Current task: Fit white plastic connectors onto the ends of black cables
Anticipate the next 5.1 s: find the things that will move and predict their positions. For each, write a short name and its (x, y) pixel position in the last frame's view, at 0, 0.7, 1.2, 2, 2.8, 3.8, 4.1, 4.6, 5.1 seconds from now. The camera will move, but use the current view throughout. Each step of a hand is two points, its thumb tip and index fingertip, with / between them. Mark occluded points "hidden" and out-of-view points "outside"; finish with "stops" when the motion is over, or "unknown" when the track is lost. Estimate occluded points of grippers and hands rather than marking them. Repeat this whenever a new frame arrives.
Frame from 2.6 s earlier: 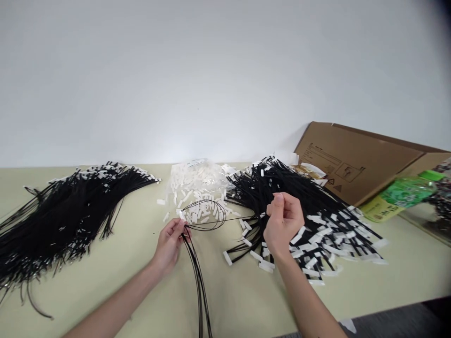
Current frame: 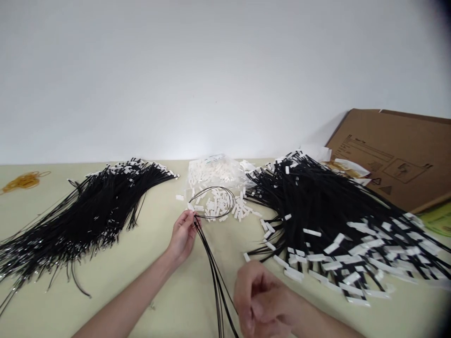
black cable bundle with white connector: (197, 223) (219, 242) (221, 244) (222, 246) (224, 249) (212, 240) (211, 240) (212, 240) (215, 233)
left hand: (196, 212)/(195, 213) (219, 231)/(219, 236) (220, 233)/(220, 236) (222, 234)/(223, 240) (225, 239)/(222, 246) (211, 221)/(210, 223) (211, 222)/(211, 224) (211, 222)/(211, 224) (213, 223)/(214, 229)
right hand: (257, 310)/(251, 315) (231, 229)/(231, 234) (233, 229)/(233, 236) (234, 231)/(233, 235) (234, 232)/(232, 240) (219, 246)/(213, 246) (216, 246)/(212, 243) (220, 243)/(213, 241) (310, 191)/(303, 194)

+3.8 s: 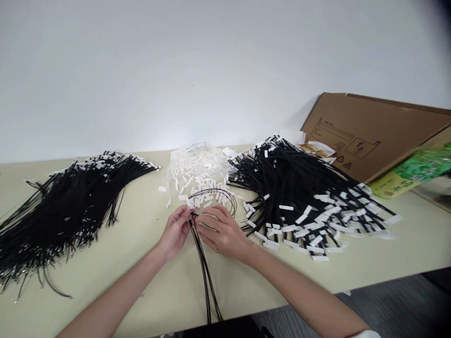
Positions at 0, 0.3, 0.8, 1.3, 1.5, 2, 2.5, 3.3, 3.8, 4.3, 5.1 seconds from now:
black cable bundle with white connector: (195, 226) (194, 227) (195, 227) (196, 219) (199, 222) (201, 226) (201, 226) (202, 228) (204, 233) (205, 236) (201, 228)
left hand: (193, 209)/(193, 211) (193, 210)/(193, 212) (193, 209)/(193, 212) (195, 211)/(197, 216) (199, 214)/(199, 220) (201, 216)/(202, 221) (201, 216)/(202, 221) (203, 219)/(204, 224) (207, 224)/(206, 232) (208, 226)/(207, 234) (203, 218)/(204, 224)
right hand: (202, 231)/(196, 231) (198, 232)/(194, 229) (202, 228)/(195, 227) (280, 170)/(275, 174) (264, 180)/(257, 180) (218, 213)/(217, 217) (219, 213)/(218, 216) (217, 213)/(218, 216) (214, 220)/(212, 225) (214, 221)/(217, 230) (214, 218)/(207, 215)

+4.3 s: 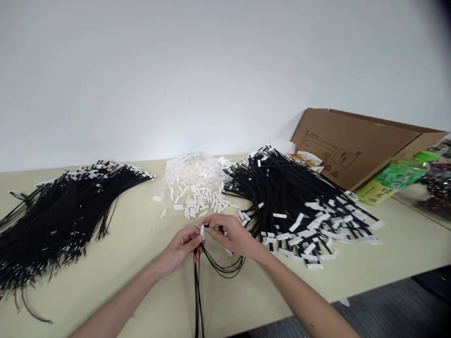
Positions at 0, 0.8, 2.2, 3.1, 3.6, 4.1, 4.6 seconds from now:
black cable bundle with white connector: (202, 247) (198, 239) (194, 233) (196, 235) stops
left hand: (205, 237)/(203, 245) (200, 228)/(201, 234) (195, 224)/(196, 231) (196, 225)/(196, 231) stops
right hand: (211, 231)/(214, 240) (210, 228)/(204, 225) (230, 203)/(225, 200) (216, 221)/(214, 227) (216, 219)/(216, 226) (217, 217)/(217, 223) (214, 219)/(213, 223)

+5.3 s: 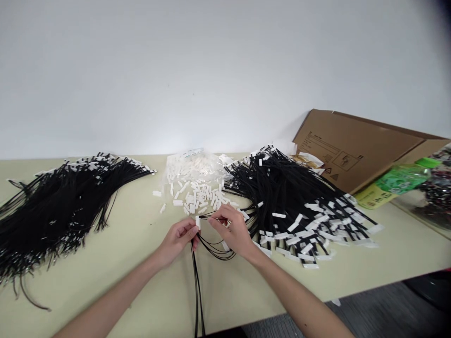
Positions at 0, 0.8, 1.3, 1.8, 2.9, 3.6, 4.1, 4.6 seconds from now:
black cable bundle with white connector: (199, 237) (199, 239) (199, 240) (197, 234) (191, 234) (190, 234) (191, 225) (191, 226)
left hand: (200, 227)/(197, 236) (202, 231)/(201, 239) (202, 230)/(200, 239) (198, 224)/(198, 230) (192, 222)/(190, 222) (192, 222)/(191, 222) (190, 216)/(190, 218) (192, 218)/(191, 221)
right hand: (211, 218)/(211, 224) (210, 225)/(208, 230) (212, 225)/(212, 232) (211, 220)/(206, 215) (195, 235)/(192, 237) (195, 237)/(191, 238) (216, 212)/(209, 216) unknown

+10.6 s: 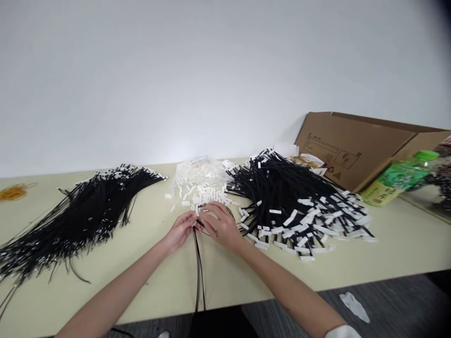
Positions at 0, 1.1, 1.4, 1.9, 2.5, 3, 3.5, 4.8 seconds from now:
right hand: (205, 222)/(199, 217) (197, 229)/(192, 227) (199, 226)/(192, 226) (197, 228)/(193, 229) (250, 187)/(247, 186) (210, 215)/(209, 216) (210, 216)/(210, 218) (211, 216)/(211, 220)

